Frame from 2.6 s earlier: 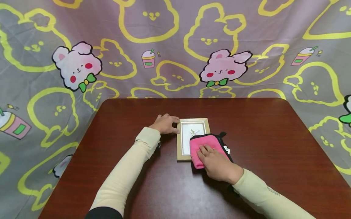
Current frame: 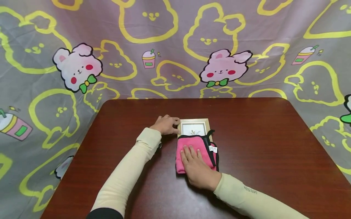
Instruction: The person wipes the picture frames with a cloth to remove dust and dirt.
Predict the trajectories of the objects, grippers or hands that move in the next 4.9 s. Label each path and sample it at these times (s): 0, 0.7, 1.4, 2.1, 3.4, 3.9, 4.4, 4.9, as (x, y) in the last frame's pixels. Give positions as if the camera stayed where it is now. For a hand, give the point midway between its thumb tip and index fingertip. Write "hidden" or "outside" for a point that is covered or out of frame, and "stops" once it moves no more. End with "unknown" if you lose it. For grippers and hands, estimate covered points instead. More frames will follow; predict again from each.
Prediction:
pink cloth with black trim: (196, 155) (203, 153) (219, 153) (217, 150) (193, 131) (170, 143) (169, 149) (168, 158)
left hand: (180, 127) (181, 127) (180, 126) (181, 127) (165, 127) (150, 125) (155, 126) (157, 128)
right hand: (186, 161) (196, 161) (215, 159) (211, 156) (193, 134) (166, 150) (162, 157) (172, 148)

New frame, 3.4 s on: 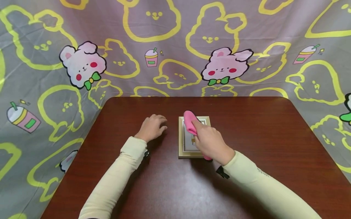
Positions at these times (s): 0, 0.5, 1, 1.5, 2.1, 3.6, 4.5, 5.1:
pink cloth with black trim: (194, 128) (171, 140) (170, 145) (169, 154) (171, 154) (171, 154) (166, 151) (154, 104)
left hand: (166, 124) (152, 122) (157, 123) (159, 125) (156, 126) (156, 152) (156, 140) (162, 107)
right hand: (194, 130) (168, 145) (163, 153) (173, 144) (204, 126) unknown

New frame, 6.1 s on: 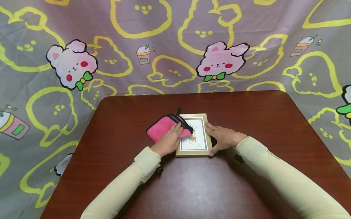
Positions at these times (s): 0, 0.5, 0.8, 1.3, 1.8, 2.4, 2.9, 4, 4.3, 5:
pink cloth with black trim: (167, 129) (167, 142) (167, 126) (166, 145) (167, 123) (167, 122) (166, 143) (166, 143) (172, 144) (169, 122)
left hand: (182, 133) (181, 147) (181, 131) (182, 150) (181, 129) (182, 127) (180, 149) (180, 152) (187, 154) (183, 129)

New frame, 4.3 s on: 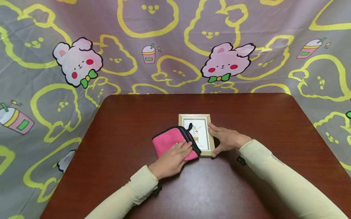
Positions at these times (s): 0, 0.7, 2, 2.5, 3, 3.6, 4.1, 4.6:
pink cloth with black trim: (174, 144) (172, 122) (189, 112) (173, 114) (174, 114) (171, 126) (171, 130) (169, 151)
left hand: (190, 155) (186, 129) (201, 113) (186, 115) (189, 113) (181, 118) (181, 122) (179, 138)

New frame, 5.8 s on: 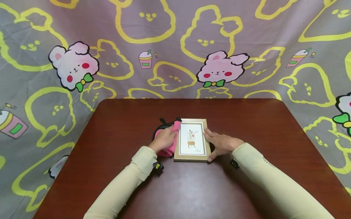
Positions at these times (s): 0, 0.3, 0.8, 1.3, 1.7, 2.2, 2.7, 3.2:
pink cloth with black trim: (167, 138) (167, 144) (167, 148) (166, 165) (167, 141) (163, 145) (150, 126) (153, 111)
left hand: (176, 128) (178, 135) (177, 138) (177, 153) (176, 132) (167, 138) (151, 118) (149, 105)
right hand: (205, 147) (207, 147) (207, 146) (207, 146) (206, 146) (204, 146) (202, 143) (207, 135)

